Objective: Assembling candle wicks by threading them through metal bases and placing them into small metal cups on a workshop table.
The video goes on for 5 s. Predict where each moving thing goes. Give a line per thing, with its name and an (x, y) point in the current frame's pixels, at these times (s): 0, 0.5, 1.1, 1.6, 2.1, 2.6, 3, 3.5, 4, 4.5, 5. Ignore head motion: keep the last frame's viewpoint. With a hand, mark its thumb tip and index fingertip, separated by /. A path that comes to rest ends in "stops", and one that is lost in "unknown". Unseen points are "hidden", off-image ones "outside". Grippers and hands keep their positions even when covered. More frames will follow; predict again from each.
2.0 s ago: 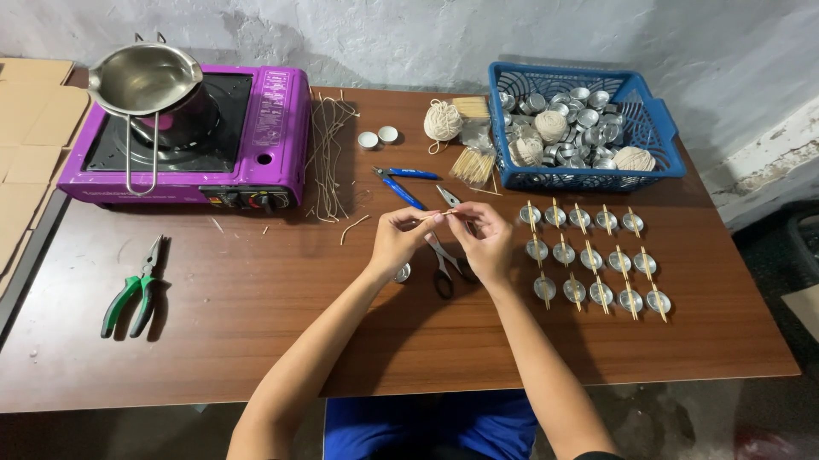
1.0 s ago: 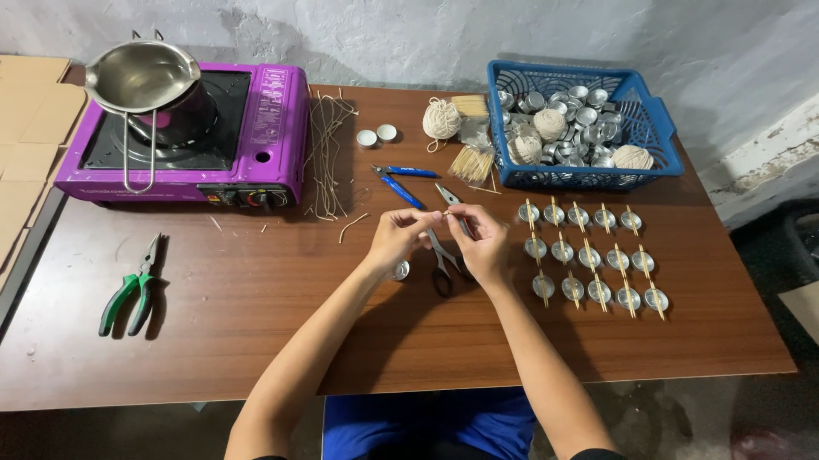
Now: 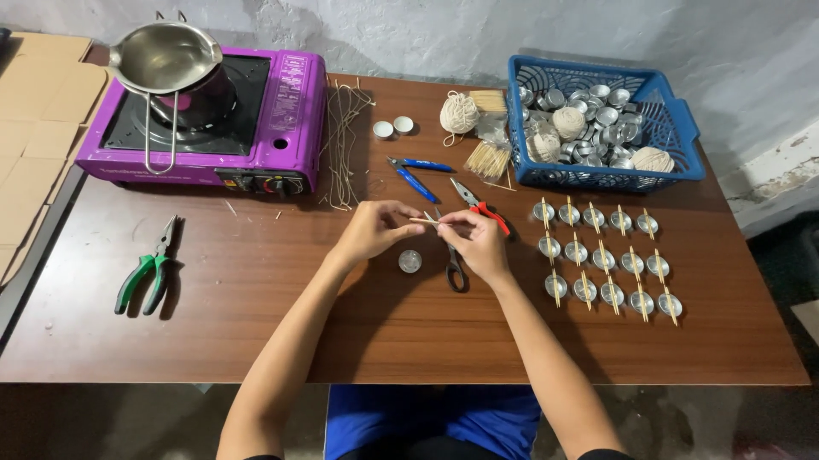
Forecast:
left hand: (423, 231)/(420, 216) (399, 222)/(393, 216) (424, 216)/(424, 208) (423, 222)/(427, 210) (422, 222)/(429, 209) (422, 220)/(422, 211) (428, 228)/(428, 220) stops

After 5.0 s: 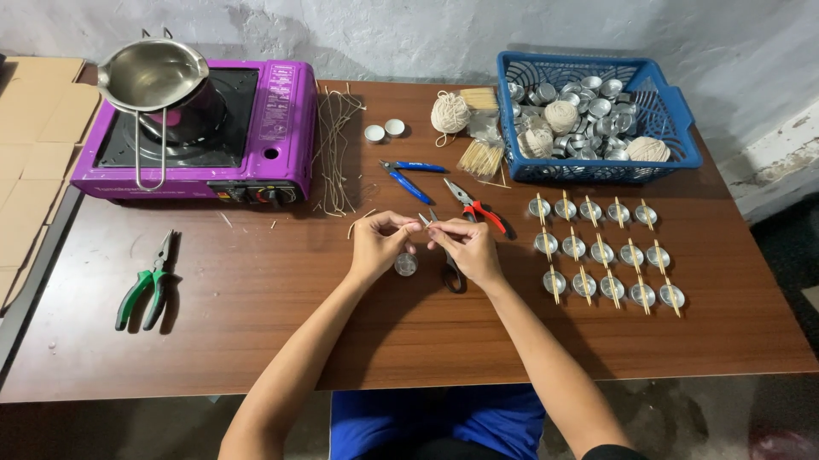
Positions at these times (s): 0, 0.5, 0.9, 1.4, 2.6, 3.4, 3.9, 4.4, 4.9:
left hand: (422, 226)/(417, 221) (425, 226)/(419, 222) (411, 229)/(419, 226) (410, 223)/(418, 227) (415, 225)/(418, 227) (418, 223)/(418, 223) (424, 223)/(423, 223) (422, 222)/(419, 221) (404, 225)/(395, 225)
right hand: (430, 231)/(426, 225) (430, 228)/(426, 222) (426, 230)/(423, 227) (424, 231)/(420, 225) (422, 238)/(426, 214) (420, 239)/(426, 213) (423, 238)/(434, 201) (435, 227)/(434, 223) (428, 238)/(427, 237)

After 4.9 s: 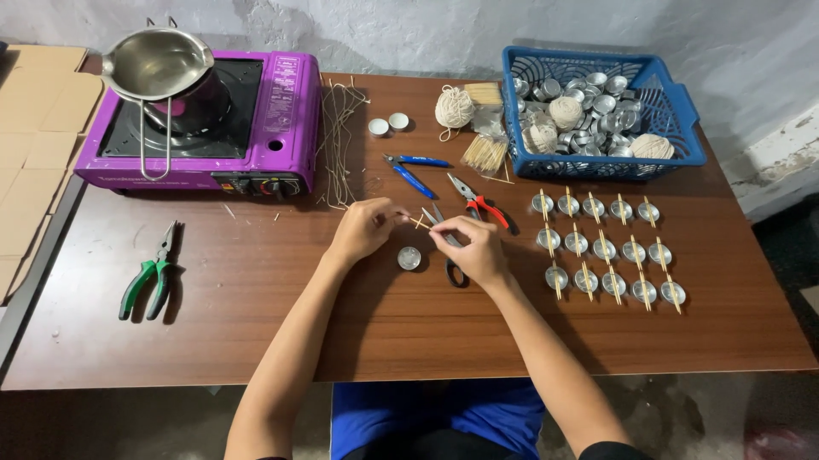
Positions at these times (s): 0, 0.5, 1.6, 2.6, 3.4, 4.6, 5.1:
split wooden wick-holder stick: (421, 225) (420, 238) (410, 260) stops
short wick piece: (420, 224) (419, 238) (410, 258) (411, 260) hidden hidden hidden
red and black pliers: (476, 201) (476, 201) (476, 201) (476, 201) (478, 204) (441, 184) (441, 184)
black-handled scissors: (450, 243) (450, 243) (450, 243) (450, 243) (450, 243) (432, 234) (431, 231)
left hand: (408, 218)/(399, 219) (411, 229)/(413, 217) (414, 245)/(412, 235) (410, 246)/(412, 236) (389, 262)/(396, 242) (385, 267)/(392, 243) (393, 279)/(391, 247)
right hand: (432, 231)/(431, 230) (429, 249)/(427, 254) (411, 277)/(410, 275) (409, 285)/(412, 277) (470, 236)/(488, 203) (428, 258)/(456, 230) (419, 268)/(417, 243)

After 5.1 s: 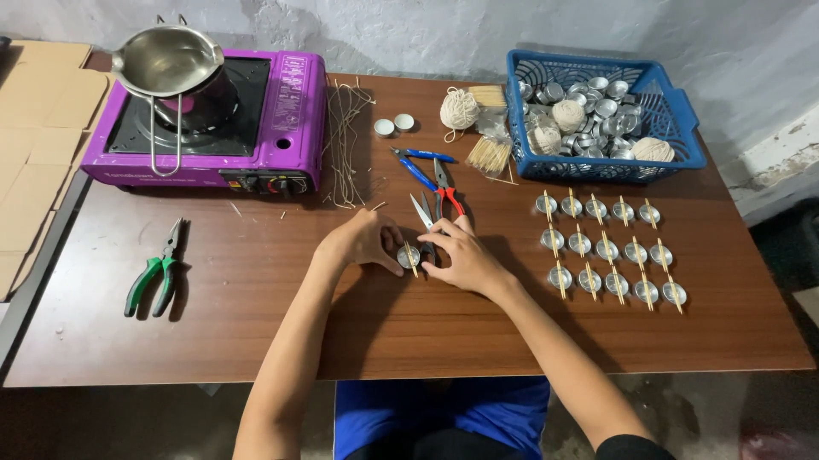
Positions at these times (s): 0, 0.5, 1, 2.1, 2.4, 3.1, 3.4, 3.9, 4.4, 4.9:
split wooden wick-holder stick: (411, 259) (407, 258) (423, 251) (534, 198) (529, 198) stops
small metal tealight cup: (408, 257) (406, 255) (423, 249) (535, 195) (529, 196) stops
left hand: (399, 277)/(396, 246) (395, 272)/(398, 248) (412, 267)/(413, 240) (526, 205)/(519, 188) (521, 205)/(517, 188) (519, 207)/(520, 181) (521, 208)/(522, 186) (520, 213)/(511, 195) (530, 206)/(520, 189) (526, 209)/(521, 187)
right hand: (424, 267)/(422, 242) (416, 270)/(414, 247) (430, 263)/(431, 243) (537, 213)/(543, 193) (533, 215)/(538, 195) (528, 226)/(533, 191) stops

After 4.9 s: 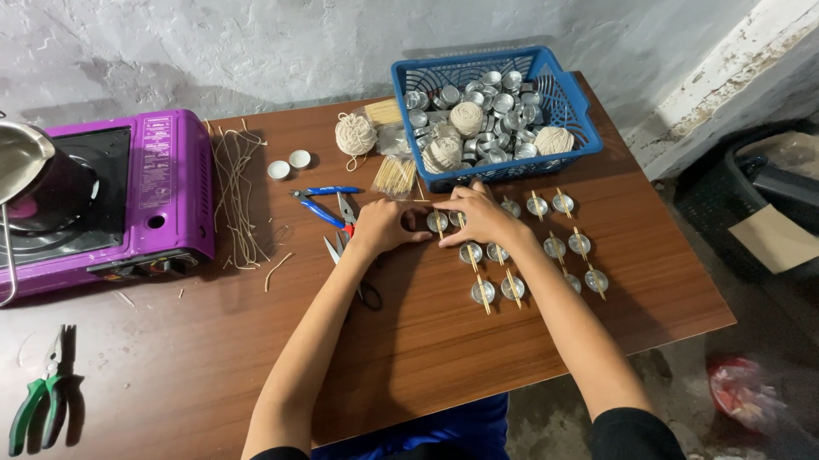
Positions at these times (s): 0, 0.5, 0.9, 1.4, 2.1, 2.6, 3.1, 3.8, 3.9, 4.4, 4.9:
small metal tealight cup: hidden hidden hidden hidden hidden hidden (455, 92) (373, 231) (362, 240) (316, 296) (319, 329)
left hand: (428, 238)/(421, 214) (427, 239)/(422, 214) (427, 240)/(420, 214) (423, 239)/(414, 210) (404, 238)/(398, 221) (405, 233)/(397, 219) (406, 234)/(399, 218) (375, 255)/(366, 214) (361, 261)/(355, 224) (324, 311)/(305, 291) (291, 293)/(281, 285)
right hand: (443, 251)/(439, 210) (446, 252)/(440, 207) (448, 245)/(447, 217) (451, 236)/(449, 209) (454, 102)/(454, 89) (447, 95)/(444, 88) (446, 95)/(453, 90) (382, 230)/(376, 217) (370, 241)/(365, 228) (316, 294)/(306, 283) (318, 350)/(315, 318)

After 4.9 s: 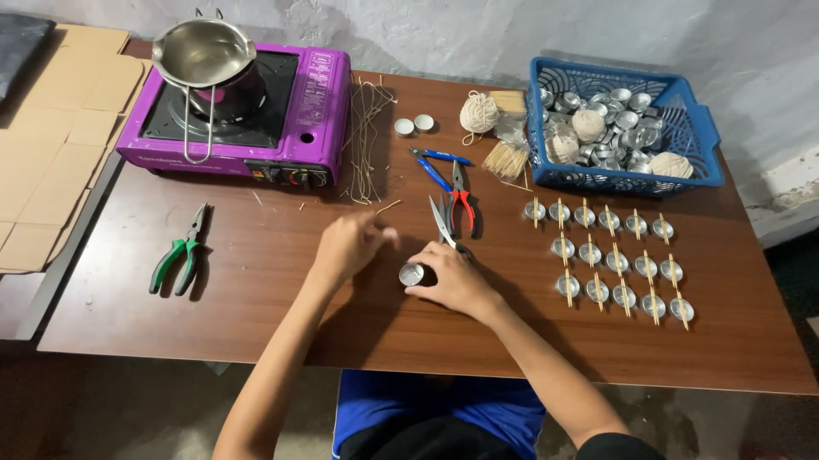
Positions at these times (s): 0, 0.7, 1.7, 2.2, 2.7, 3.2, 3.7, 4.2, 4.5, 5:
small metal tealight cup: (411, 275) (398, 288) stops
black-handled scissors: (445, 234) (434, 237) (430, 241) (428, 242) (428, 243) (426, 248) (424, 253) (430, 249) stops
bent length of waxed wick: (385, 207) (399, 206) (409, 212) (410, 217) (408, 219) (405, 222) (387, 214) (383, 211) (380, 210) (376, 207)
left hand: (390, 238)/(382, 229) (398, 209)/(393, 207) (414, 217)/(394, 202) (413, 223)/(394, 209) (412, 224)/(394, 211) (414, 229)/(397, 215) (387, 216)/(379, 203) (370, 214)/(370, 207) (370, 212)/(369, 205) (368, 200)/(370, 186)
right hand: (408, 292)/(409, 264) (431, 272)/(450, 256) (421, 257)/(424, 255) (417, 259)/(421, 263) (412, 258)/(422, 267) (418, 262)/(425, 274) (427, 275)/(429, 272) (448, 274)/(443, 251) (461, 271)/(456, 256) (422, 223)/(427, 219)

